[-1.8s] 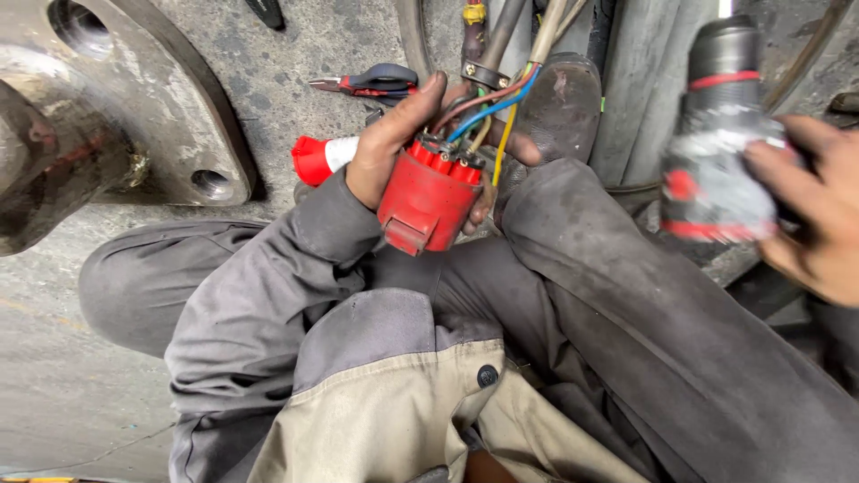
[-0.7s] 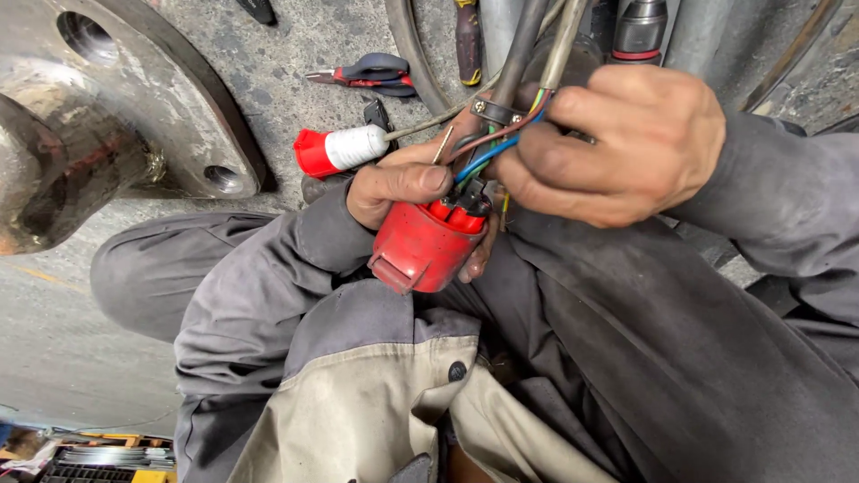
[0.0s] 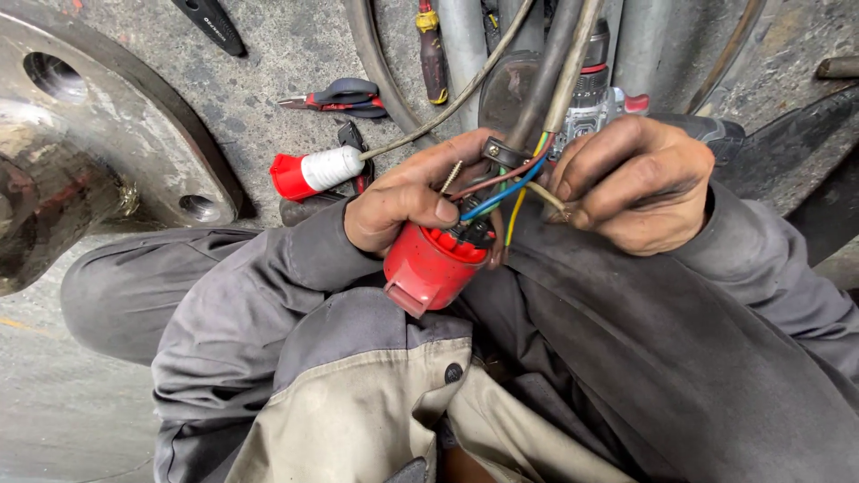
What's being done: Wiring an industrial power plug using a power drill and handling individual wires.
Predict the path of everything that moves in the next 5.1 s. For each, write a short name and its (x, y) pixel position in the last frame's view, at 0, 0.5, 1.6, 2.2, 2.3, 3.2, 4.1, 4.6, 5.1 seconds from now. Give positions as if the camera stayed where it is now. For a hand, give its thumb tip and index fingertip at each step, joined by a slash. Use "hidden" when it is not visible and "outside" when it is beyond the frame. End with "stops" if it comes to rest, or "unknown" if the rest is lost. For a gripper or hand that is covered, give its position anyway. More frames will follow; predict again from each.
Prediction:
red industrial plug with cables: (435, 262) (431, 230) (459, 227) (488, 241) (481, 252) (473, 252) (471, 256) (462, 265) (455, 257)
beige wire: (542, 193) (486, 159) (526, 159) (551, 155) (545, 161) (536, 149) (527, 147) (517, 158) (516, 163)
left hand: (437, 210)/(498, 138) (424, 185)/(467, 88) (503, 154)/(489, 45) (531, 166)/(533, 141) (531, 171)/(528, 145) (516, 157)/(518, 146) (510, 157)/(512, 145) (508, 171)/(500, 153) (504, 174)/(503, 155)
right hand: (604, 219)/(598, 207) (515, 181)/(514, 149) (543, 182)/(543, 157) (573, 166)/(575, 141) (570, 170)/(584, 151) (556, 159)/(554, 135) (562, 154)/(547, 138) (557, 173)/(559, 154) (545, 162)/(558, 173)

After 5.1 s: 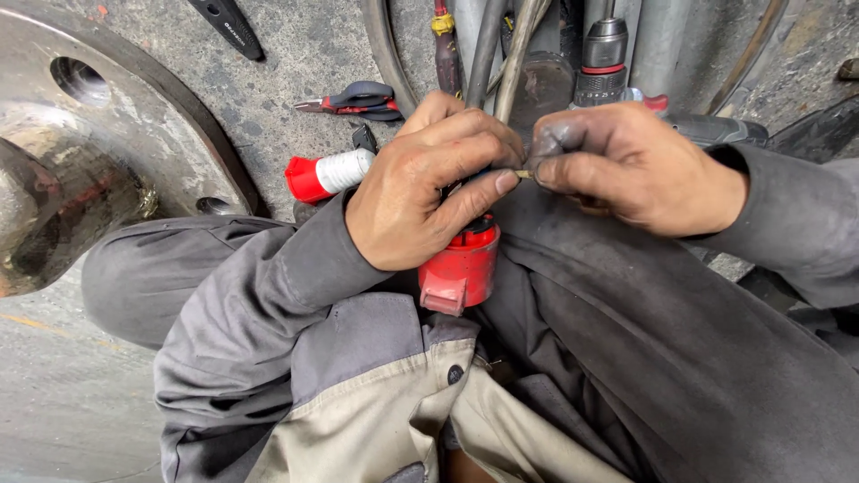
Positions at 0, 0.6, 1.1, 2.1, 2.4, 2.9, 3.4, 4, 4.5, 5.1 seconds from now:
red industrial plug with cables: (459, 266) (452, 252) (450, 250) (444, 249) (447, 243) (451, 264) stops
yellow-green ground wire: hidden hidden hidden hidden hidden (531, 174) (525, 176) (508, 170) (487, 164) (517, 158)
beige wire: (522, 173) (515, 158) (509, 150) (503, 142) (500, 143) (505, 144) (510, 142) (510, 146) stops
left hand: (509, 185)/(508, 166) (497, 168)/(498, 153) (494, 163)/(493, 151) (490, 156)/(487, 142) (484, 148)/(483, 141) (490, 157)/(485, 146) (497, 152)/(492, 137) (505, 164)/(493, 140) (515, 184)/(499, 146) (513, 179)/(498, 144)
right hand: (551, 173)/(565, 184) (534, 178)/(532, 138) (532, 164)/(538, 136) (541, 145)/(529, 126) (511, 175)/(490, 168) (540, 190)/(536, 173) (559, 162)/(561, 147) (522, 143)/(537, 124) (523, 144)/(551, 126) (533, 145)/(547, 124)

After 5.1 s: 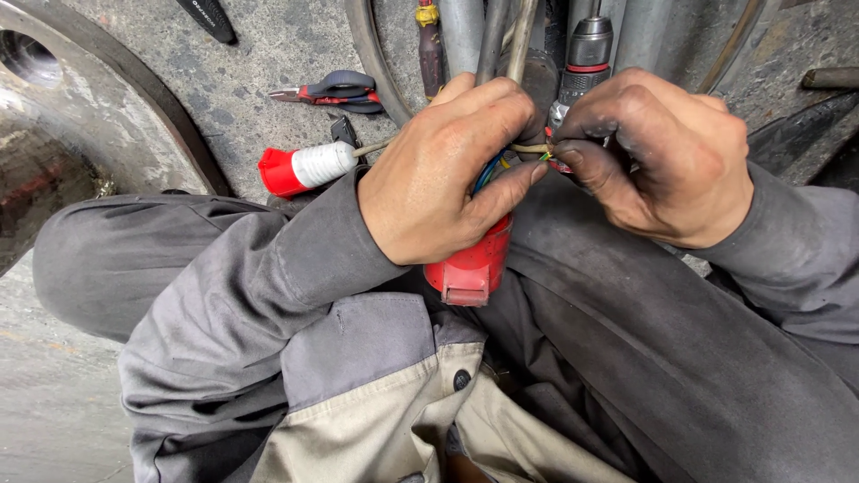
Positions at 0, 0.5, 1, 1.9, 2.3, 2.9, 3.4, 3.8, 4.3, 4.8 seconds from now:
red industrial plug with cables: (470, 263) (467, 257) (458, 259) (449, 255) (437, 259) (444, 264) (434, 270) (438, 272) (437, 255) (439, 247)
yellow-green ground wire: (540, 157) (534, 152) (525, 162) (516, 168) (501, 169) (516, 172) (502, 175) (500, 177) (508, 150) (505, 147)
beige wire: (530, 148) (524, 152) (519, 157) (513, 161) (512, 162) (510, 164) (507, 164) (506, 166) hidden hidden
left hand: (533, 178)/(520, 142) (515, 169)/(525, 135) (513, 180)/(514, 146) (505, 185)/(515, 147) (496, 185)/(509, 152) (506, 191)/(514, 150) (493, 198)/(522, 123) (489, 201)/(525, 121) (484, 165)/(500, 124) (483, 159)/(497, 116)
right hand: (556, 144)/(573, 123) (552, 131)/(556, 159) (570, 150)/(543, 123) (571, 154)/(544, 126) (560, 177)/(557, 163) (555, 157)/(549, 126) (563, 149)/(537, 133) (560, 157)/(534, 143) (525, 163)/(530, 147) (544, 144)/(538, 121)

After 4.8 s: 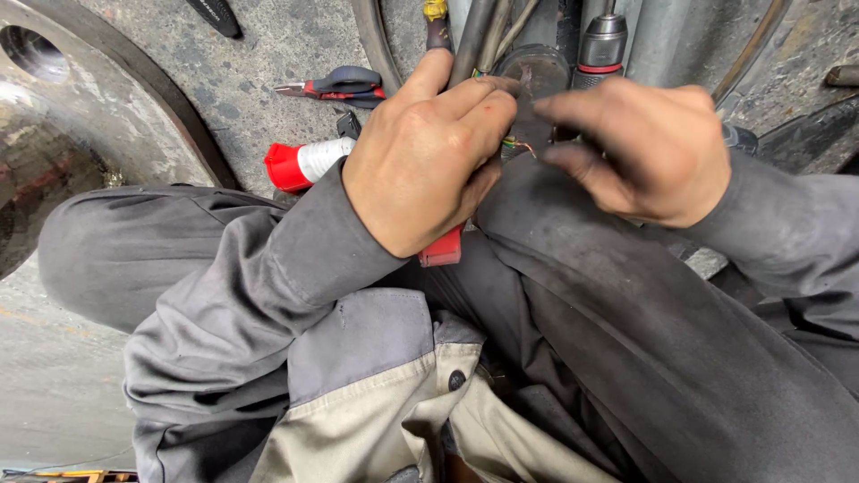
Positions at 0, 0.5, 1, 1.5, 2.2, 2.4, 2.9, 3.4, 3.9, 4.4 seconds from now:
red industrial plug with cables: (442, 247) (439, 250) (443, 249) (448, 242) (451, 230) (453, 222) (446, 228) (406, 191) (375, 221) (372, 232)
yellow-green ground wire: (510, 144) (507, 140) (511, 148) (515, 146) (509, 132) (502, 129) (488, 142) (453, 147) (453, 147) (418, 199)
left hand: (488, 157)/(502, 113) (490, 159)/(502, 118) (492, 165)/(506, 123) (496, 163)/(514, 116) (483, 155)/(488, 116) (482, 146)/(480, 122) (483, 150)/(424, 12) (447, 209)/(385, 64) (396, 256)/(387, 108) (395, 274)/(386, 118)
right hand: (551, 142)/(545, 117) (542, 163)/(546, 139) (542, 144)/(540, 163) (534, 140)/(530, 158) (523, 149)/(537, 131) (526, 133)/(529, 132) (491, 107)/(493, 119) (459, 131)/(467, 122) (478, 174)/(424, 177) (458, 199)/(419, 180)

